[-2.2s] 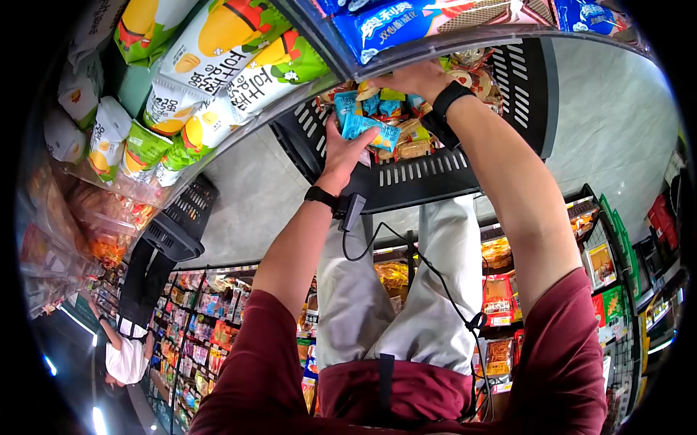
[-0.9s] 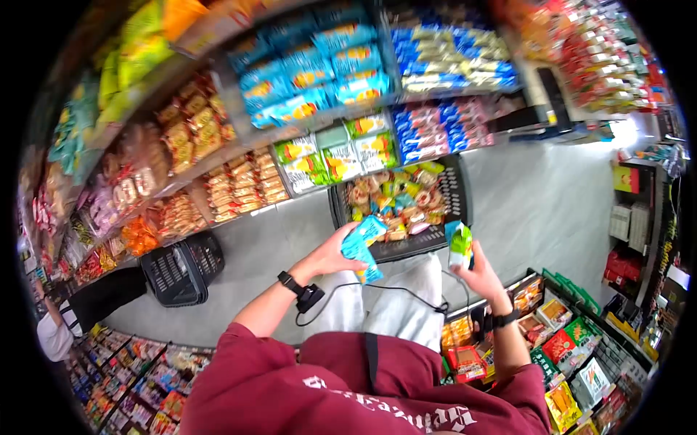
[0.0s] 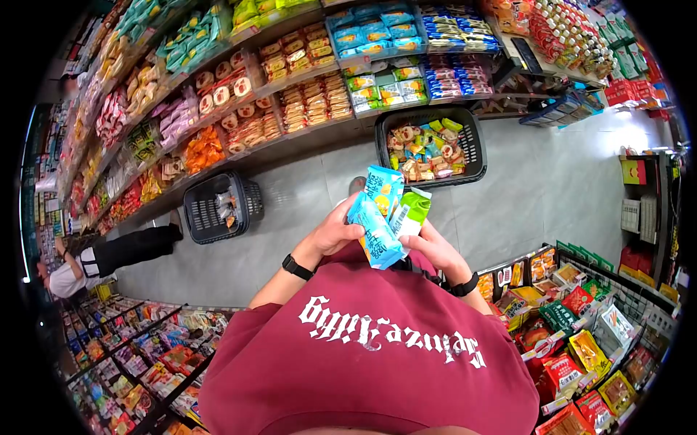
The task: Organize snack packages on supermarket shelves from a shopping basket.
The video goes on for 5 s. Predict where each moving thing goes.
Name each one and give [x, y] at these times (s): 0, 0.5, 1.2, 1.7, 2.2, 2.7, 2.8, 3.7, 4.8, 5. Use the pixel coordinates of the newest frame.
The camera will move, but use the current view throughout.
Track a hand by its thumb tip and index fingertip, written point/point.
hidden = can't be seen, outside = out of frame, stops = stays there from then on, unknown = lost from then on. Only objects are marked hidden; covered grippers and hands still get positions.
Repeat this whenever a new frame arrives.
green and white snack pack: [409, 214] [320, 209] [352, 113] [384, 88] [373, 79] hidden hidden hidden hidden hidden
blue snack pack: [396, 167] [311, 186] [269, 159] [265, 134] [286, 137] [295, 121] [295, 119] [257, 107] [231, 163] [233, 157]
pair of blue snack packs: [377, 215] [297, 195] [252, 151] [238, 135] [257, 141] [265, 121] [265, 119] [236, 115] [227, 179] [230, 173]
left hand: [361, 231]/[377, 194] [275, 205]/[307, 185] [229, 150]/[261, 148] [219, 140]/[246, 132] [240, 156]/[262, 126] [245, 134]/[273, 106] [245, 132]/[273, 103] [215, 122]/[245, 109] [209, 187]/[233, 171] [212, 177]/[237, 167]
right hand: [397, 237]/[395, 208] [310, 222]/[310, 196] [346, 111]/[344, 120] [373, 73]/[377, 89] [372, 66]/[377, 74] [379, 88]/[386, 91] [379, 89]/[385, 95] [253, 110]/[259, 109] [227, 160]/[229, 153] [229, 155]/[228, 148]

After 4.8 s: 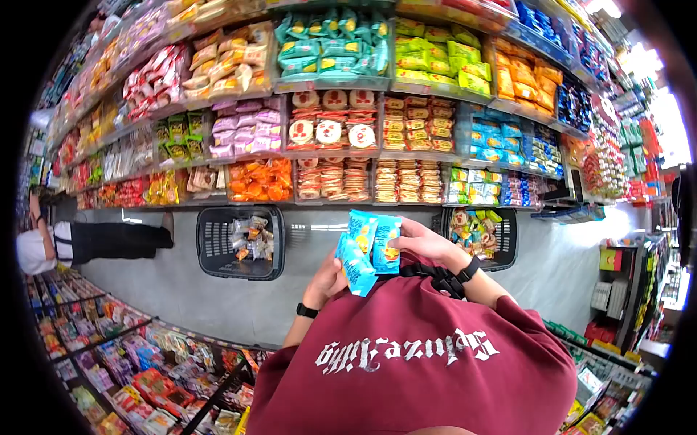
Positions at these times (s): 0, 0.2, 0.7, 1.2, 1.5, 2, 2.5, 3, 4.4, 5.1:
blue snack pack: [387, 244] [393, 241] [452, 209] [478, 206] [473, 208] [404, 243] [360, 244] [348, 218] [383, 167] [455, 179]
pair of blue snack packs: [356, 252] [357, 244] [431, 199] [462, 205] [459, 215] [367, 248] [289, 268] [328, 260] [336, 202] [349, 209]
left hand: [334, 259]/[355, 240] [332, 243]/[360, 237] [413, 190]/[433, 188] [449, 202]/[458, 198] [452, 219]/[455, 207] [357, 259]/[373, 240] [273, 268]/[297, 251] [315, 244]/[327, 236] [335, 186]/[341, 180] [351, 193]/[356, 190]
right hand: [388, 241]/[378, 228] [395, 237]/[382, 222] [457, 196]/[446, 190] [480, 194]/[472, 191] [469, 198]/[461, 194] [390, 244]/[386, 230] [346, 254]/[345, 229] [341, 217]/[339, 200] [384, 172]/[388, 155] [451, 185]/[458, 170]

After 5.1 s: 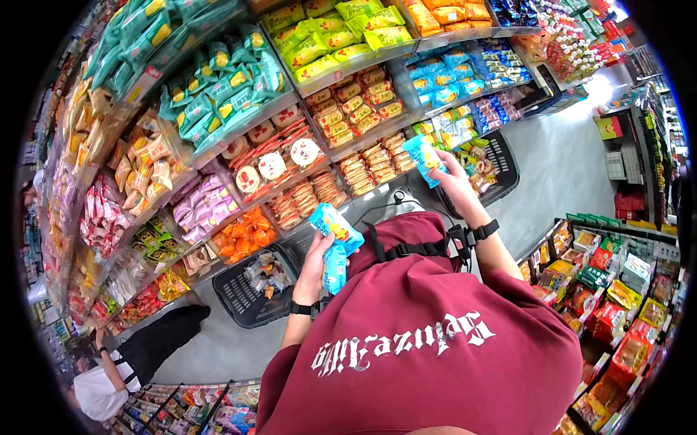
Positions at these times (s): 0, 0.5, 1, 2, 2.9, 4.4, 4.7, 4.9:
blue snack pack: [425, 160] [448, 85] [433, 91] [434, 99] [434, 99] hidden hidden hidden
pair of blue snack packs: [337, 247] [373, 203] [388, 189] [365, 184] [390, 200] [434, 81] [433, 74] [433, 74]
left hand: [330, 234]/[334, 222] [373, 175]/[373, 171] [389, 156]/[387, 154] [360, 158]/[362, 155] [383, 197]/[386, 186] [432, 52]/[431, 53] [446, 64]/[435, 70] [446, 67]/[436, 71]
right hand: [423, 174]/[423, 152] [456, 85]/[457, 76] [442, 90]/[436, 78] [445, 89]/[434, 83] [395, 156]/[402, 149] [464, 61]/[458, 63] [471, 59]/[469, 56] [473, 67]/[469, 66]

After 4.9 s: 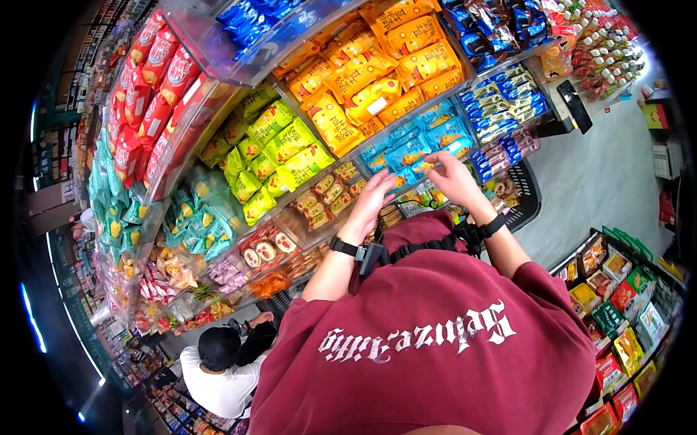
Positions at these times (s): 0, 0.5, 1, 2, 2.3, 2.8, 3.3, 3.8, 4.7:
bunch of rice cracker packets: hidden hidden hidden hidden hidden hidden [502, 202] [478, 204] [479, 207]
left hand: [388, 176]/[387, 169] [346, 231]/[357, 227] [352, 251]/[357, 251] [426, 271]/[429, 272] [440, 240]/[442, 242] [450, 206]/[453, 208] [467, 212]/[467, 214] [472, 205]/[466, 200] [474, 213]/[467, 206]
right hand: [422, 171]/[424, 161] [456, 241]/[458, 243] [445, 324]/[444, 322] [502, 320]/[500, 322] [522, 303]/[521, 300] [552, 291]/[549, 291] [526, 211]/[525, 209] [487, 210]/[484, 201] [487, 218]/[483, 211]

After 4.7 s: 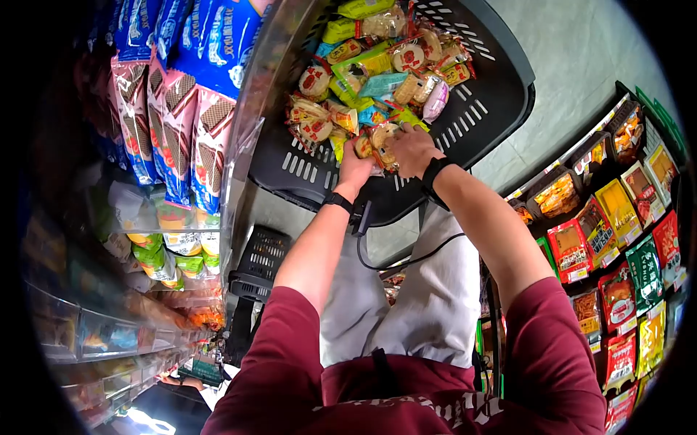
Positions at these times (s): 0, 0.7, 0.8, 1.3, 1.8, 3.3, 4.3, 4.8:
bunch of rice cracker packets: [376, 145] [373, 161] [370, 161] [367, 137] [360, 146] [369, 162] outside outside
round rice cracker packet: hidden hidden hidden hidden hidden [425, 106] outside [395, 432]
left hand: [374, 154]/[358, 140] [371, 163]/[376, 158] [366, 161]/[372, 156] [381, 145]/[374, 133] [348, 128]/[366, 123] [387, 163]/[373, 136] outside outside
right hand: [402, 162]/[391, 144] [390, 173]/[384, 150] [390, 170]/[389, 144] [365, 172]/[380, 115] [345, 146]/[357, 120] [417, 106]/[439, 88] outside outside

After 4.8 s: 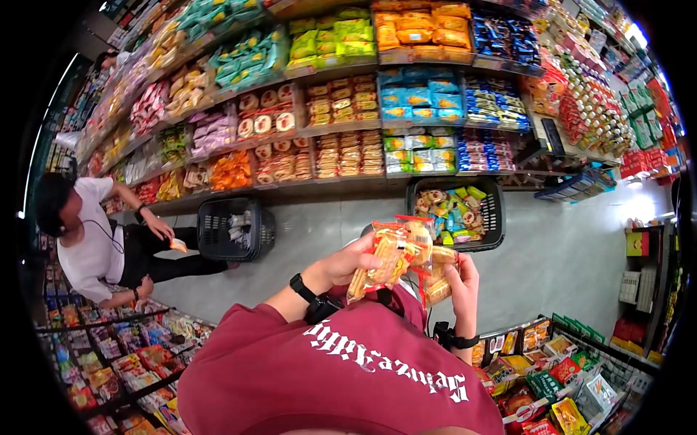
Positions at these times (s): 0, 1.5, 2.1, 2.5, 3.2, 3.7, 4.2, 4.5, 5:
bunch of rice cracker packets: [389, 257] [194, 267] [192, 208] [207, 192] [211, 171] [201, 161] [207, 145] [219, 140] [229, 140]
round rice cracker packet: [437, 277] [243, 189] [271, 125] [275, 119] [265, 118] stops
small red-edged cracker packet: [443, 257] [232, 213] [260, 124] [270, 116] [260, 107] [261, 106] [256, 138] [266, 162] [295, 145]
left hand: [374, 263]/[398, 239] [184, 271]/[198, 260] [180, 211]/[194, 202] [192, 192]/[210, 187] [199, 172]/[214, 169] [192, 163]/[200, 158] [202, 139]/[214, 139] [215, 134]/[227, 135] [225, 133]/[236, 132]
right hand: [442, 263]/[443, 256] [227, 201]/[229, 202] [255, 122]/[247, 122] [269, 111]/[262, 114] [257, 99]/[256, 99] [262, 98]/[266, 97] [256, 131]/[259, 130] [266, 150]/[276, 151] [297, 135]/[300, 137]

